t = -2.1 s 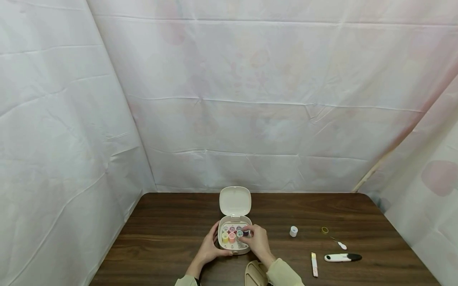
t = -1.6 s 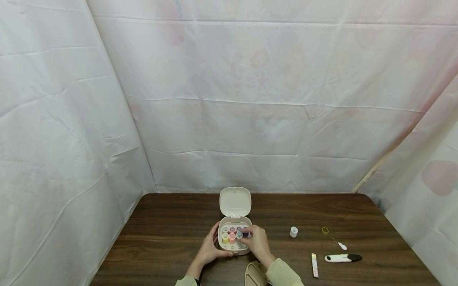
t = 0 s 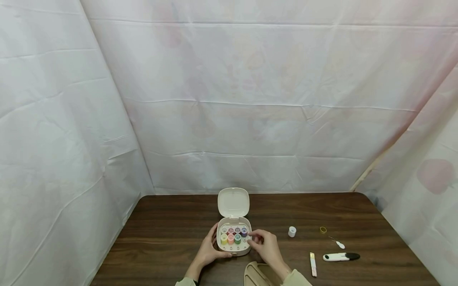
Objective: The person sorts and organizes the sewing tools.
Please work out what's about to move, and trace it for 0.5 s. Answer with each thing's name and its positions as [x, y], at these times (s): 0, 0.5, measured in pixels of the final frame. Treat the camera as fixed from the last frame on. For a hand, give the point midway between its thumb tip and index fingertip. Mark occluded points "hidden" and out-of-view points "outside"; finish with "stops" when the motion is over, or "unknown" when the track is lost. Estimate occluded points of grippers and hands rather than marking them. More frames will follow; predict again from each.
right hand: [247, 241] [261, 243]

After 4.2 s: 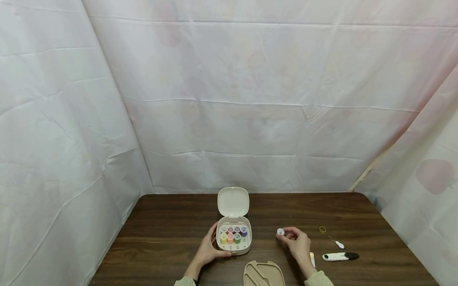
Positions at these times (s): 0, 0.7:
white thread spool: [280, 233] [268, 233]
right hand: [280, 236] [268, 235]

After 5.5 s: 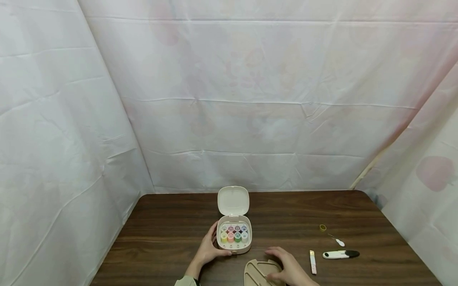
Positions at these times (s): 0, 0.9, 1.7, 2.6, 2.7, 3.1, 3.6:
tan divided tray: [264, 276] [264, 277] [264, 277] [256, 268] [254, 266] [246, 256] [239, 244]
right hand: [266, 267] [268, 274] [269, 276] [263, 261] [261, 259] [254, 248] [245, 237]

